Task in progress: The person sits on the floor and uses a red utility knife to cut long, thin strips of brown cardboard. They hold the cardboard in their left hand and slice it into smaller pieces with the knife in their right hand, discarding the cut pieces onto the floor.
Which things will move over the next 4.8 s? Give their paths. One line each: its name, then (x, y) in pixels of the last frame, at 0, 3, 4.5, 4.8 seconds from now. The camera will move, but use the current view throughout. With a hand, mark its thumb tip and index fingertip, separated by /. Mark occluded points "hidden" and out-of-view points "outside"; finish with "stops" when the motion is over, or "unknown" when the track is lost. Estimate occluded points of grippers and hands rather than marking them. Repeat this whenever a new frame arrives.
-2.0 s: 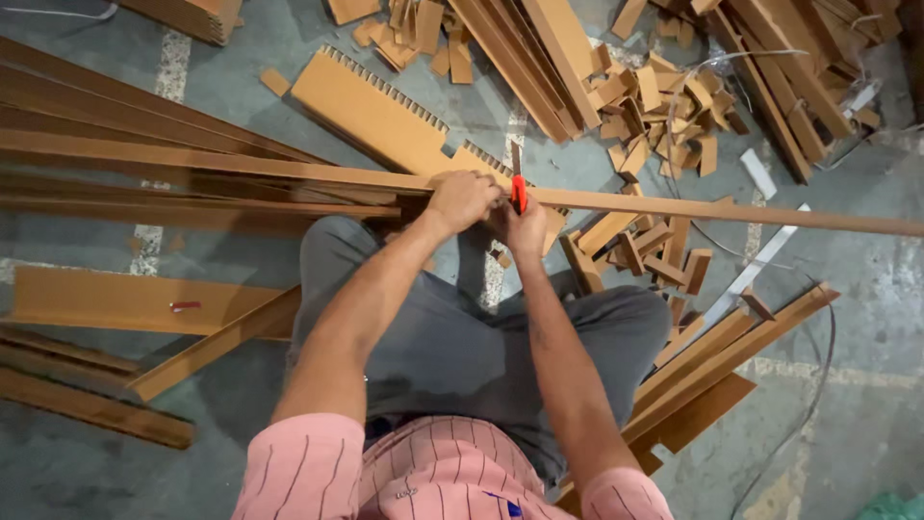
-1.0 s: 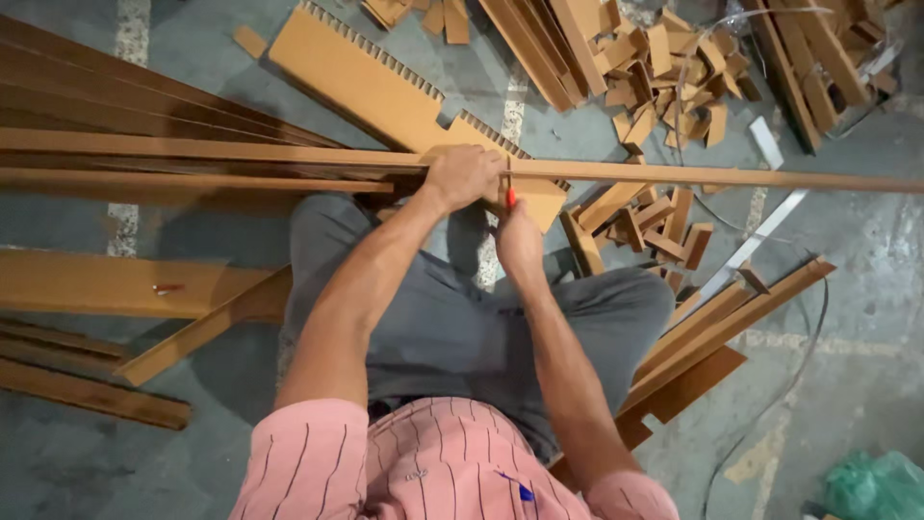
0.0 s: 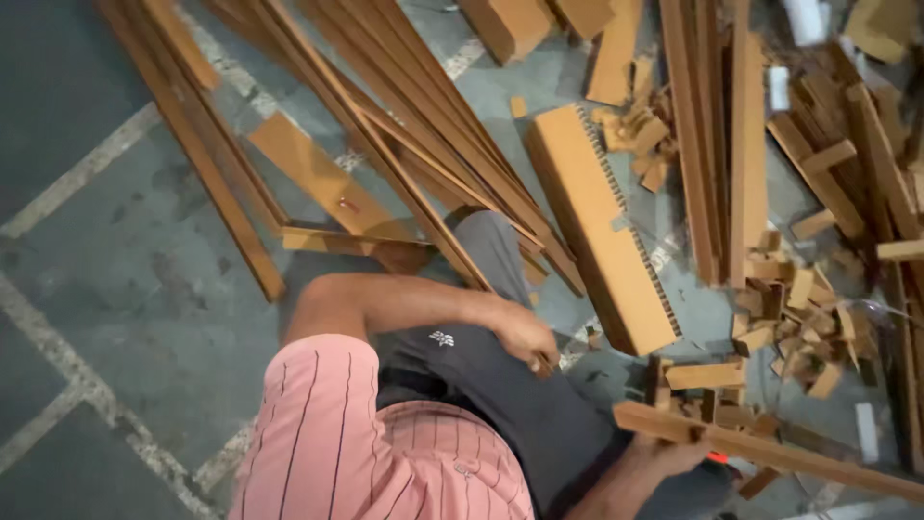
red utility knife: (715, 456) (638, 362) (651, 408) (670, 395)
long brown cardboard angle strip: (375, 152) (754, 339) (593, 244) (473, 221)
long brown cardboard offcut: (780, 456) outside stops
left hand: (536, 375)/(555, 372) outside (666, 277)/(652, 265) (536, 252)/(528, 245)
right hand: (712, 430)/(707, 406) (624, 337)/(638, 333) (639, 389)/(640, 384) (656, 378)/(665, 374)

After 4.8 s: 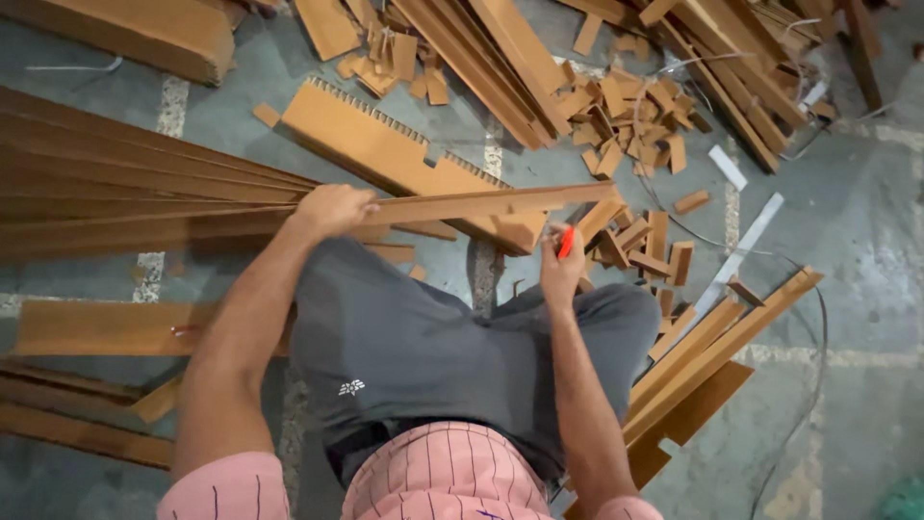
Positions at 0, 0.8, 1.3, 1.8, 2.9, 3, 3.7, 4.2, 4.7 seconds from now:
red utility knife: (566, 243) (519, 207) (518, 211) (541, 232) (521, 230) (519, 222) (516, 237) (524, 225) (534, 242)
long brown cardboard angle strip: (296, 222) (293, 198) (286, 197) (297, 199) (316, 202) (318, 201) (291, 216) (292, 202) (288, 215)
left hand: (376, 208)/(367, 205) (350, 196)/(335, 175) (498, 221)/(495, 215) (495, 212)/(503, 204) (502, 209)/(503, 204) (504, 210)/(504, 203) (500, 224)/(506, 223) stops
right hand: (547, 237)/(552, 229) (510, 215)/(522, 209) (508, 220)/(518, 208) (531, 245)/(549, 218) (515, 244)/(525, 245) (514, 237)/(523, 238) (513, 243)/(520, 229) (510, 234)/(518, 224) (525, 258)/(540, 236)

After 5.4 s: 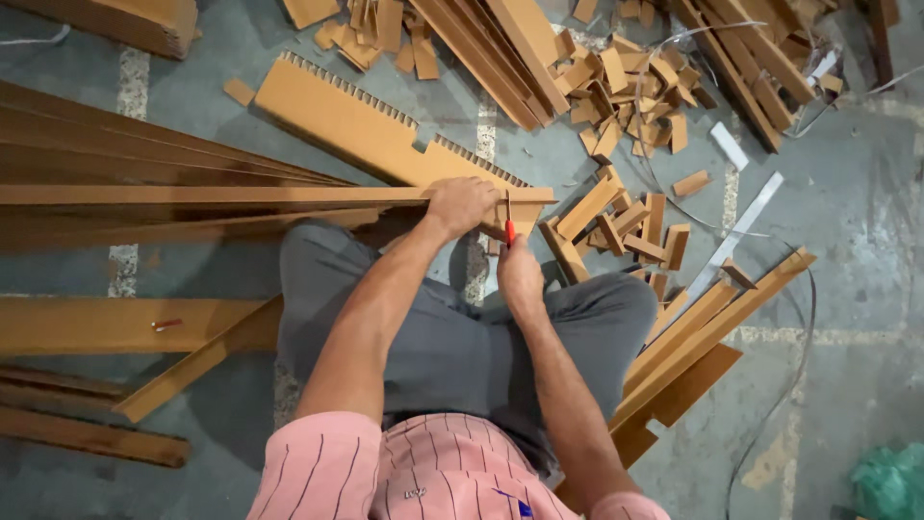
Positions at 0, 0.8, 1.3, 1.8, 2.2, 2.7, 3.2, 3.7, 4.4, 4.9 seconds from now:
red utility knife: (510, 230) (551, 264) (634, 224) (604, 244) (579, 261) (522, 291) (577, 295) (550, 301) (542, 322) (543, 326)
long brown cardboard angle strip: (274, 195) (256, 222) (154, 251) (33, 200) (38, 241) (207, 280) (266, 330) (423, 398) (418, 415) (423, 410)
left hand: (486, 203)/(488, 202) (505, 237)/(511, 225) (467, 273)/(469, 263) (310, 184)/(310, 183) (332, 224)/(328, 219) (486, 290)/(485, 261) (425, 333)/(408, 285) (510, 355)/(511, 303) (513, 341)/(509, 283) (523, 340)/(520, 303)
right hand: (503, 245)/(517, 244) (559, 242)/(550, 246) (604, 208)/(620, 201) (637, 202)/(653, 197) (570, 245)/(584, 228) (498, 288)/(504, 257) (576, 297)/(565, 261) (545, 304)/(526, 279) (537, 330)/(547, 303) (533, 332)/(549, 318)

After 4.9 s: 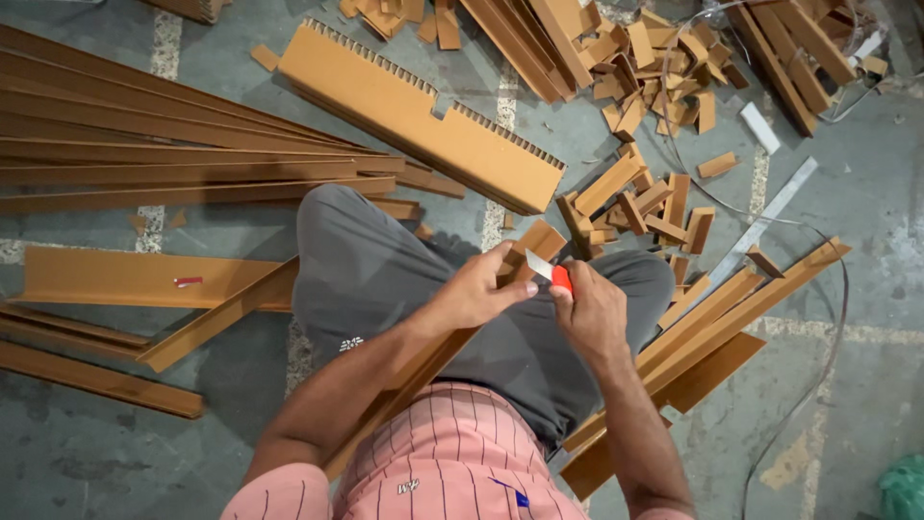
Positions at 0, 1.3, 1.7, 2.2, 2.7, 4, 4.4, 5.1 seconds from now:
red utility knife: (559, 277) (658, 224) (549, 276) (545, 278) (553, 267) (582, 261) (557, 269) (567, 232)
long brown cardboard angle strip: (433, 354) (429, 363) (426, 362) (421, 364) (434, 366) (418, 353) (428, 373) (431, 354)
left hand: (538, 287)/(535, 253) (517, 290)/(518, 235) (526, 288)/(521, 246) (524, 289)/(520, 251) (532, 293)/(526, 256) (484, 270)/(508, 269) (529, 309)/(525, 267) (526, 294)/(534, 254)
right hand: (548, 281)/(565, 271) (670, 163)/(671, 178) (536, 279)/(554, 271) (532, 286)/(552, 278) (542, 277)/(557, 262) (580, 258)/(584, 256) (548, 275)/(560, 269) (551, 225)/(540, 228)

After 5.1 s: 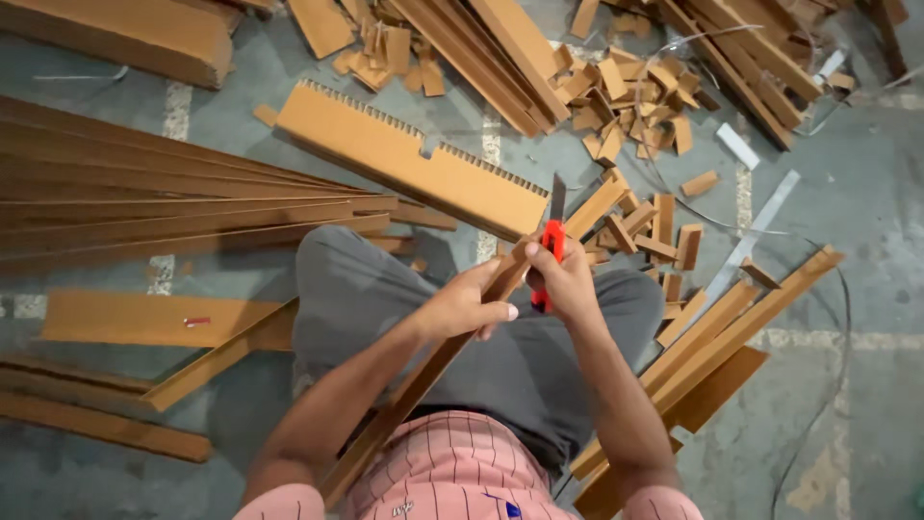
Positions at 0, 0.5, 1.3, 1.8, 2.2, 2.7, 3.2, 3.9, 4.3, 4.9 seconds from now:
red utility knife: (550, 251) (533, 282) (589, 239) (606, 204) (583, 272) (646, 268) (581, 243) (671, 248) (578, 266) (542, 305)
long brown cardboard angle strip: (426, 376) (421, 372) (419, 371) (430, 392) (300, 382) (320, 119) (156, 28) (470, 342) (438, 380) (431, 384)
left hand: (512, 312)/(519, 274) (502, 308)/(503, 276) (496, 319)/(499, 282) (507, 357)/(517, 311) (486, 345)/(483, 290) (22, 134)/(8, 64) outside (390, 385)/(397, 406) (528, 291)/(538, 273) (523, 317)/(520, 289)
right hand: (534, 246)/(525, 249) (525, 289)/(537, 274) (589, 246)/(596, 241) (601, 205)/(606, 208) (562, 275)/(570, 274) (653, 259)/(641, 257) (570, 226)/(564, 225) (655, 226)/(659, 211) (561, 265)/(556, 248) (534, 309)/(546, 296)

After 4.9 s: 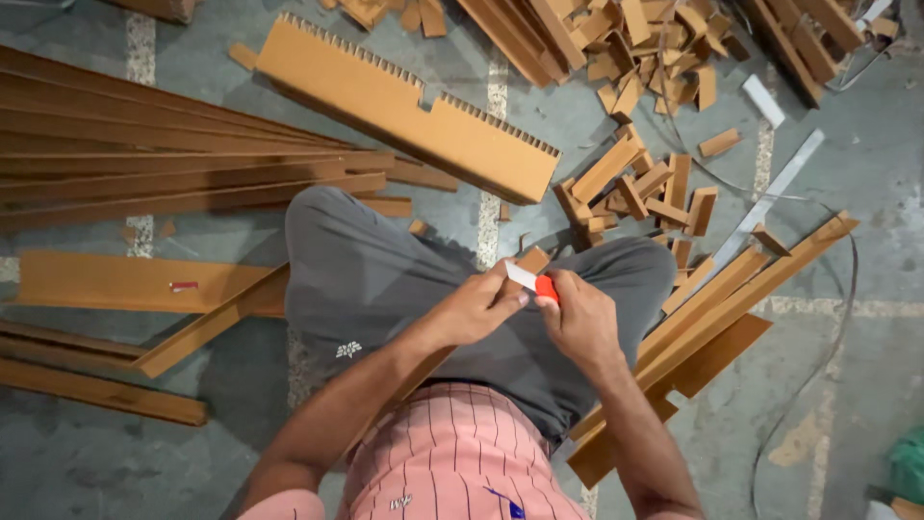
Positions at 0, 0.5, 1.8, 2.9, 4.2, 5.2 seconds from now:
red utility knife: (544, 287) (547, 287) (554, 272) (573, 230) (557, 271) (578, 253)
long brown cardboard angle strip: (426, 368) (432, 362) (432, 369) (435, 373) (430, 373) (344, 393)
left hand: (523, 300)/(521, 269) (523, 295)/(521, 283) (530, 274)/(530, 247) (531, 277)/(534, 256) (513, 306)/(522, 290) (513, 294)/(517, 278)
right hand: (536, 292)/(549, 278) (538, 294)/(554, 284) (545, 276)/(565, 269) (564, 233)/(587, 221) (551, 280)/(570, 275) (553, 249)/(547, 239)

